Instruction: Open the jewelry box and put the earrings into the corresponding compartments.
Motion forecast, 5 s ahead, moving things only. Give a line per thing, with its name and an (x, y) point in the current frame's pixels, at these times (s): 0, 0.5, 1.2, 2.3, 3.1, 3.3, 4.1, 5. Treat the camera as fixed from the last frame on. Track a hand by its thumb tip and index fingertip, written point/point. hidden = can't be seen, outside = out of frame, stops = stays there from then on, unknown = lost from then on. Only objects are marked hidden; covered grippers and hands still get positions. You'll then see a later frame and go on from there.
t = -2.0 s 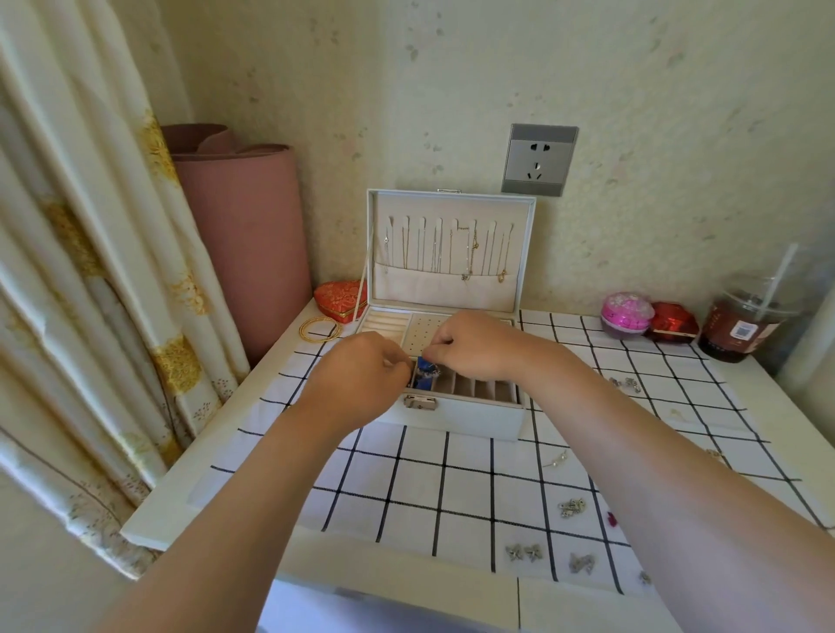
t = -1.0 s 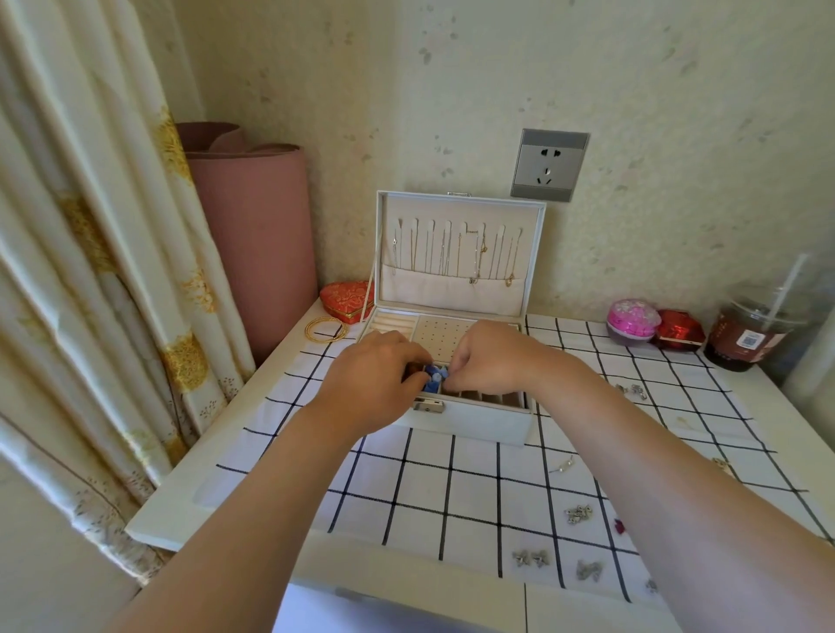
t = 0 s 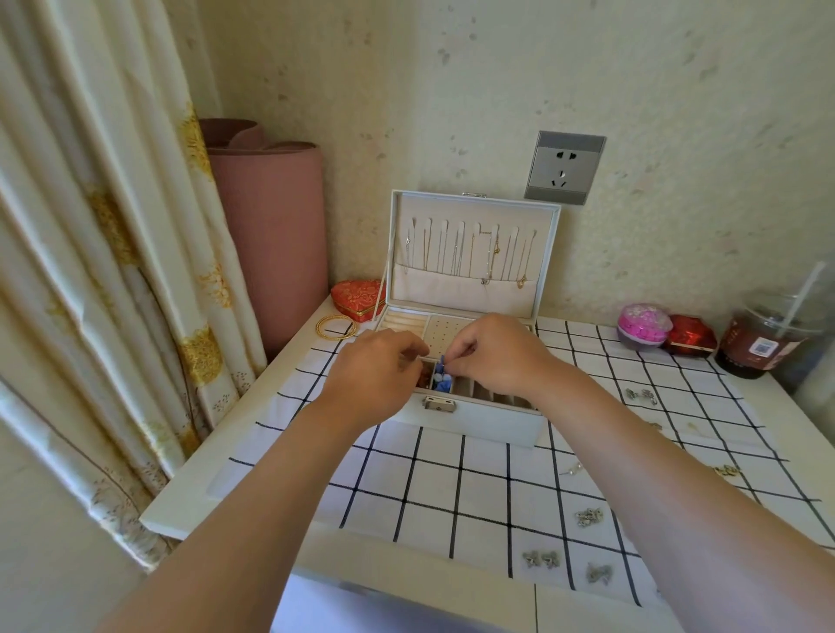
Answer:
silver bow earrings: (541, 559) (541, 559) (541, 559) (527, 455) hidden hidden (429, 341) (428, 343)
left hand: (415, 357)/(428, 345) (425, 357)/(440, 354) (461, 366)/(473, 348) (525, 460)/(524, 455) (428, 316)/(426, 313) (421, 318)/(417, 317) (431, 297)/(432, 299) (424, 343)/(439, 335)
right hand: (443, 366)/(441, 367) (462, 358)/(436, 366) (517, 370)/(494, 368) (540, 461)/(538, 457) (454, 327)/(447, 312) (437, 334)/(430, 332) (431, 306)/(432, 287) (441, 341)/(435, 347)

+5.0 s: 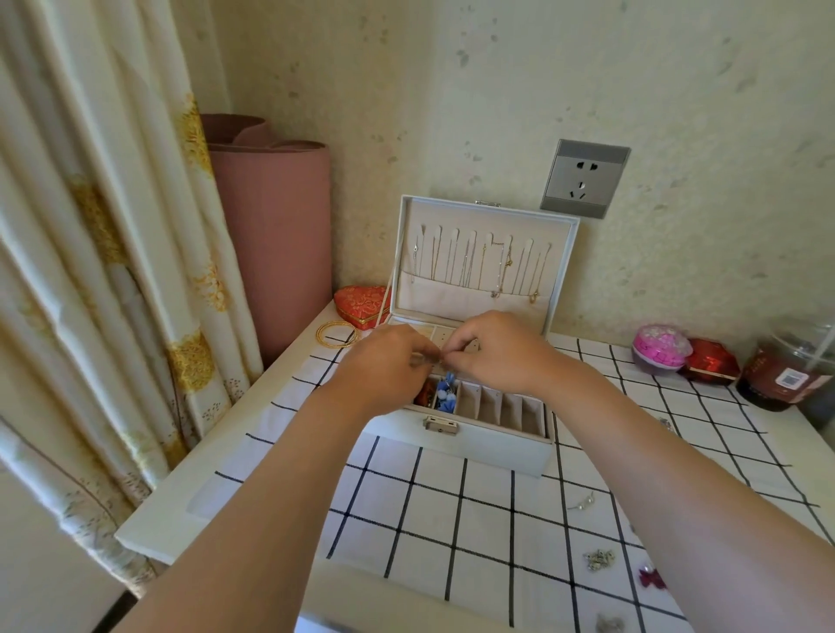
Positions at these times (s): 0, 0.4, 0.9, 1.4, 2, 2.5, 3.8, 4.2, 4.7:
blue flower earrings: (446, 393) (447, 396) (419, 344) (447, 370) (449, 378) (452, 394) (442, 395) stops
left hand: (428, 357)/(444, 349) (426, 359)/(434, 339) (423, 335)/(421, 333) (438, 361)/(440, 356) (441, 393)/(448, 389) (446, 397)/(441, 394) (442, 391)/(442, 384) (443, 396)/(451, 396) (435, 392)/(443, 375)
right hand: (446, 356)/(439, 363) (444, 381)/(439, 380) (441, 394)/(441, 389) (460, 353)/(457, 361) (449, 362)/(447, 368) (454, 374)/(441, 383) (449, 394)/(451, 392) (450, 384)/(445, 380) (445, 384)/(441, 384)

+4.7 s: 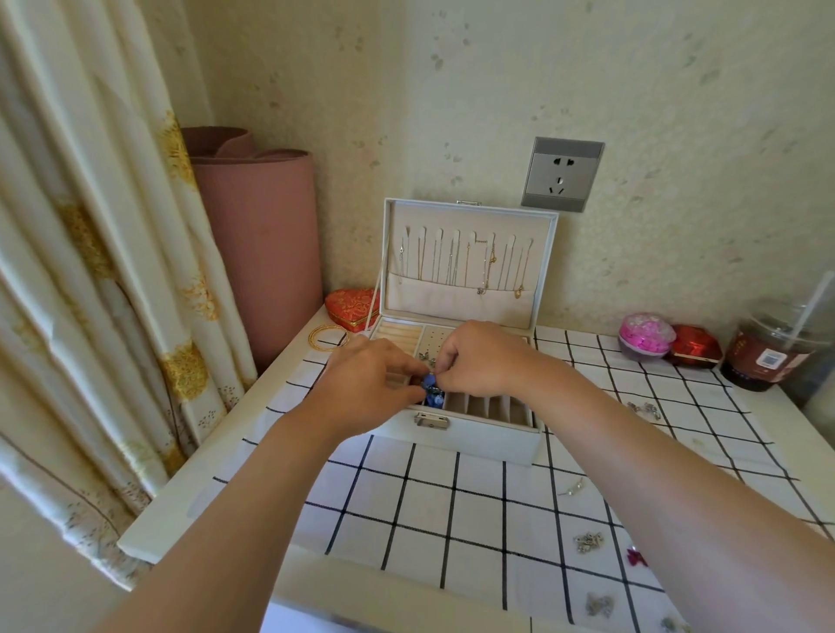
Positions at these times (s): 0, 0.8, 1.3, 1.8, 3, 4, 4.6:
silver rhinestone earrings: (588, 542) (588, 542) (588, 542) (588, 542) (588, 542) (586, 530) (531, 387)
left hand: (425, 388)/(432, 372) (417, 374)/(425, 371) (430, 374)/(423, 374) (421, 365)/(429, 367) (442, 379)/(459, 373) (588, 539)/(584, 536) (525, 380)/(529, 368)
right hand: (435, 381)/(431, 380) (431, 385)/(429, 390) (432, 390)/(432, 389) (436, 385)/(431, 381) (493, 383)/(466, 388) (590, 526)/(598, 530) (541, 393)/(530, 382)

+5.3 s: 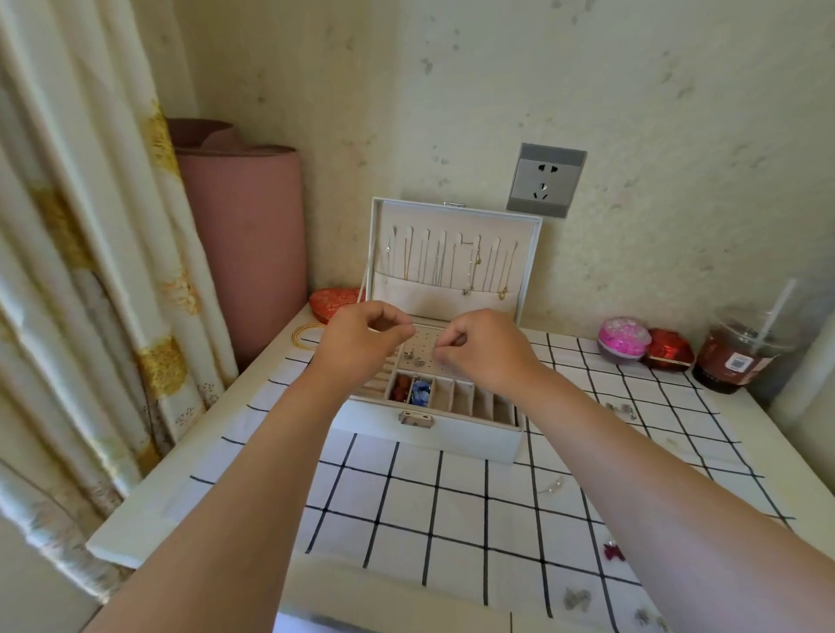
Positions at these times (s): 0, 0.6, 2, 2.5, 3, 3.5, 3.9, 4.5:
small pearl earrings: (553, 486) (553, 486) (553, 486) (553, 486) (553, 486) (553, 486) (553, 490) (554, 411)
left hand: (412, 326)/(411, 326) (416, 316)/(415, 315) (418, 359)/(437, 350) (417, 362)/(434, 350) (427, 360)/(436, 345) (536, 436)/(542, 435) (559, 489)/(568, 473) (550, 430)/(558, 428)
right hand: (432, 351)/(435, 354) (429, 351)/(431, 357) (442, 361)/(437, 359) (445, 359)/(440, 361) (462, 363)/(437, 363) (557, 436)/(535, 434) (564, 488)/(553, 478) (554, 394)/(551, 389)

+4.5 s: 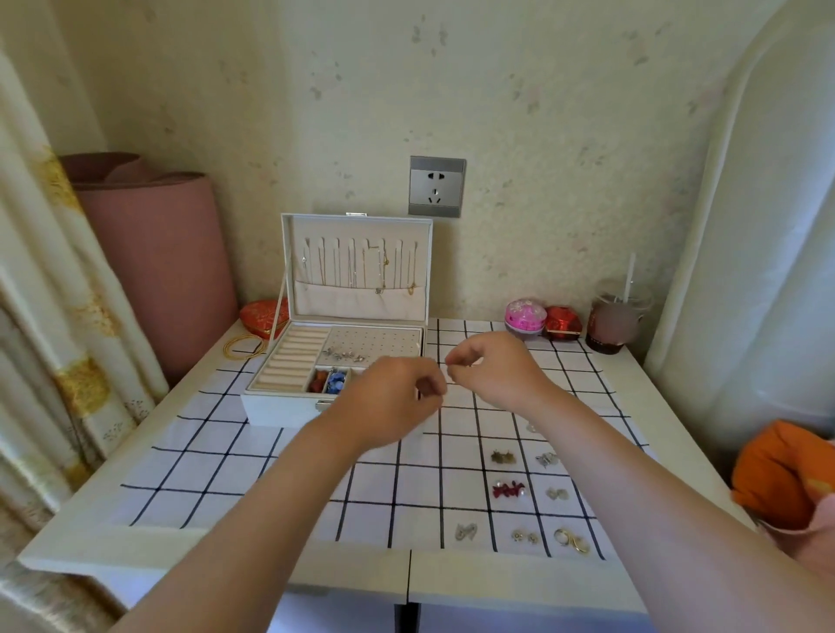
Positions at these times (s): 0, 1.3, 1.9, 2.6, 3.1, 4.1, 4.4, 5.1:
small pearl earrings: (446, 382) (400, 336) (404, 350) (408, 361) stops
gold cluster earrings: (502, 457) (502, 457) (502, 457) (502, 457) (502, 457) (498, 419) (456, 373) hidden
left hand: (439, 397)/(445, 395) (389, 324)/(391, 330) (391, 345)/(396, 338) (401, 368)/(401, 349) (475, 397)/(479, 391) (496, 425)/(490, 418) (453, 369)/(450, 366) (309, 323)/(308, 321)
right hand: (448, 368)/(443, 364) (407, 347)/(403, 332) (412, 352)/(406, 345) (414, 360)/(407, 359) (499, 422)/(488, 422) (507, 415)/(501, 415) (460, 376)/(458, 367) (351, 323)/(343, 322)

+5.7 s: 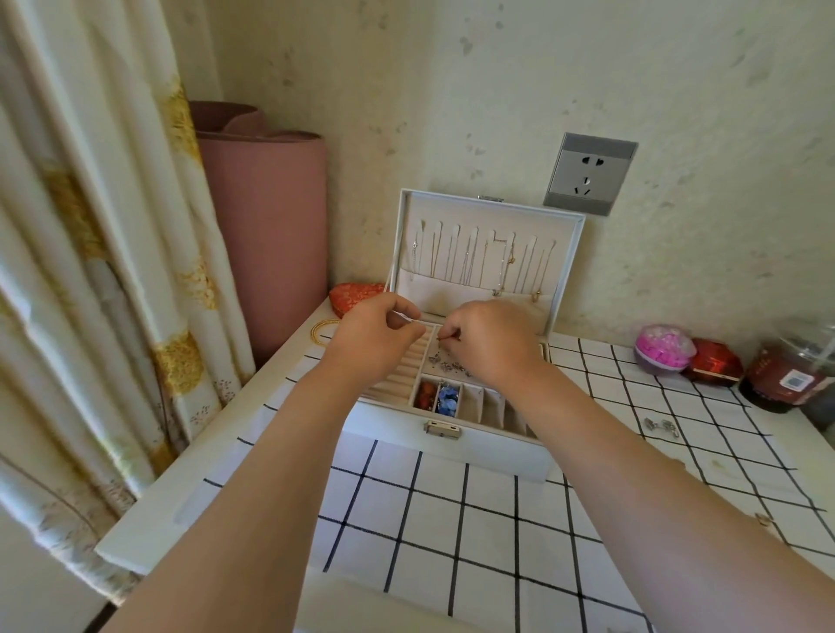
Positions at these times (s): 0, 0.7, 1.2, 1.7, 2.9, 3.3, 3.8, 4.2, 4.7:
left hand: (424, 321)/(420, 312) (427, 323)/(424, 317) (435, 290)/(439, 294) (443, 288)/(450, 294) (428, 350)/(450, 332) (445, 346)/(454, 322) (636, 431)/(645, 416) (709, 500)/(711, 473) (705, 494)/(697, 478)
right hand: (446, 337)/(438, 343) (442, 335)/(440, 339) (440, 317)/(436, 296) (445, 307)/(447, 298) (459, 350)/(447, 352) (484, 328)/(462, 329) (656, 416)/(632, 414) (723, 510)/(701, 489) (712, 515)/(699, 488)

